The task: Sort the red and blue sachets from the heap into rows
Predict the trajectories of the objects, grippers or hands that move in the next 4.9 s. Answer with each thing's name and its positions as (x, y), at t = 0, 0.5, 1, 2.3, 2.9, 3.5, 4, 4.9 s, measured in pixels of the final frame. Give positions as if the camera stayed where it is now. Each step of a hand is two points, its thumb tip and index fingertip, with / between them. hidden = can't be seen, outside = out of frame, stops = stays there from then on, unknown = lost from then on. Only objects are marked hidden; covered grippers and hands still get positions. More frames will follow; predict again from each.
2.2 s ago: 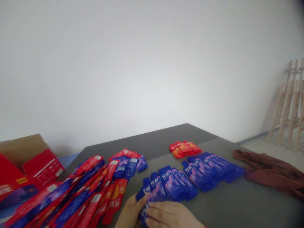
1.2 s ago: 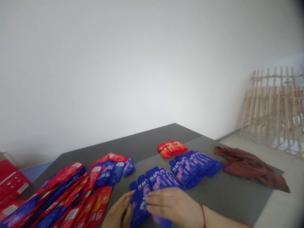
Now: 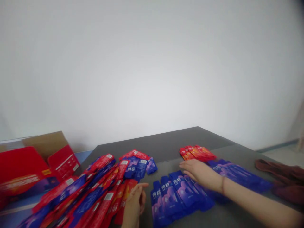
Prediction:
blue sachet: (151, 167) (150, 166) (148, 168) (150, 188) (171, 196) (172, 195) (172, 197) hidden
left hand: (144, 185)/(147, 186) (146, 191)/(148, 187) (144, 174)/(147, 173) (139, 176)/(140, 171) (155, 187)/(155, 180) (163, 192)/(163, 186) (170, 199)/(168, 187) (152, 187)/(149, 177)
right hand: (185, 172)/(178, 167) (147, 173)/(149, 169) (155, 167)/(149, 169) (152, 188)/(150, 189) (177, 192)/(165, 183) (168, 218)/(165, 190) (172, 217)/(167, 188) (136, 155)/(137, 152)

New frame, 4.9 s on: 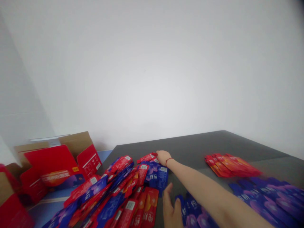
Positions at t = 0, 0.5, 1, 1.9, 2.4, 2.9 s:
red sachet: (159, 156) (173, 185) (176, 196) (182, 187) (183, 185) (181, 224)
left hand: (176, 201)/(170, 186) (162, 183)/(161, 177) (162, 178)/(165, 174) (181, 193)/(180, 205) (176, 191)/(174, 207) (168, 225)/outside
right hand: (154, 159)/(155, 156) (168, 185)/(171, 186) (166, 179)/(173, 180) (178, 170)/(181, 173) (182, 168)/(186, 174) (185, 210)/(188, 211)

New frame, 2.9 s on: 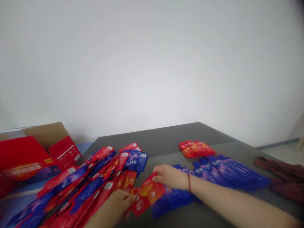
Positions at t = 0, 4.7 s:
left hand: (140, 197)/(131, 213) (132, 184)/(136, 181)
right hand: (155, 184)/(157, 185) (148, 187)/(151, 190)

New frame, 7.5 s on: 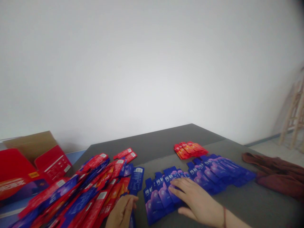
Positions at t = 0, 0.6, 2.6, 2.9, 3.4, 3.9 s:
blue sachet: (136, 181) (137, 179) (147, 211) (151, 207) (170, 189) (168, 190)
left hand: (133, 199)/(137, 199) (138, 188)/(136, 178) (147, 184)/(143, 197) (147, 183)/(140, 195) (140, 177)/(137, 190) (135, 194)/(132, 192)
right hand: (179, 215)/(168, 191) (178, 211)/(168, 190) (148, 219)/(140, 203) (155, 223)/(144, 208) (169, 194)/(160, 181) (167, 225)/(159, 186)

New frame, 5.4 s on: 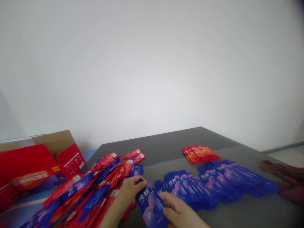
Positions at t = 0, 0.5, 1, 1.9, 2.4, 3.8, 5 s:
blue sachet: (152, 208) (157, 200) (161, 200) (161, 204) (150, 203) hidden hidden
left hand: (148, 180)/(146, 187) (157, 183)/(155, 189) unknown
right hand: (160, 215)/(154, 208) (159, 206)/(157, 180) (165, 210)/(156, 202) (157, 214)/(152, 199) (168, 215)/(162, 191) (143, 163)/(141, 161) (132, 159)/(132, 155)

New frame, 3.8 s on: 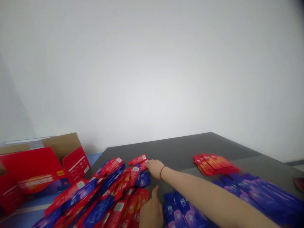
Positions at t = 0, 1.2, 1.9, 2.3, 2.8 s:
red sachet: (143, 166) (145, 171) (151, 177) (151, 181) (154, 182)
red sachet: (138, 160) (136, 161) (143, 175) (143, 180) (145, 179)
blue sachet: (143, 180) (143, 180) (149, 198) (152, 206) (152, 211)
left hand: (155, 201)/(156, 188) (141, 166)/(138, 162) unknown
right hand: (150, 171)/(148, 169) (138, 166)/(138, 161) (150, 186)/(143, 176) (156, 193)/(145, 178) (154, 185)/(147, 182)

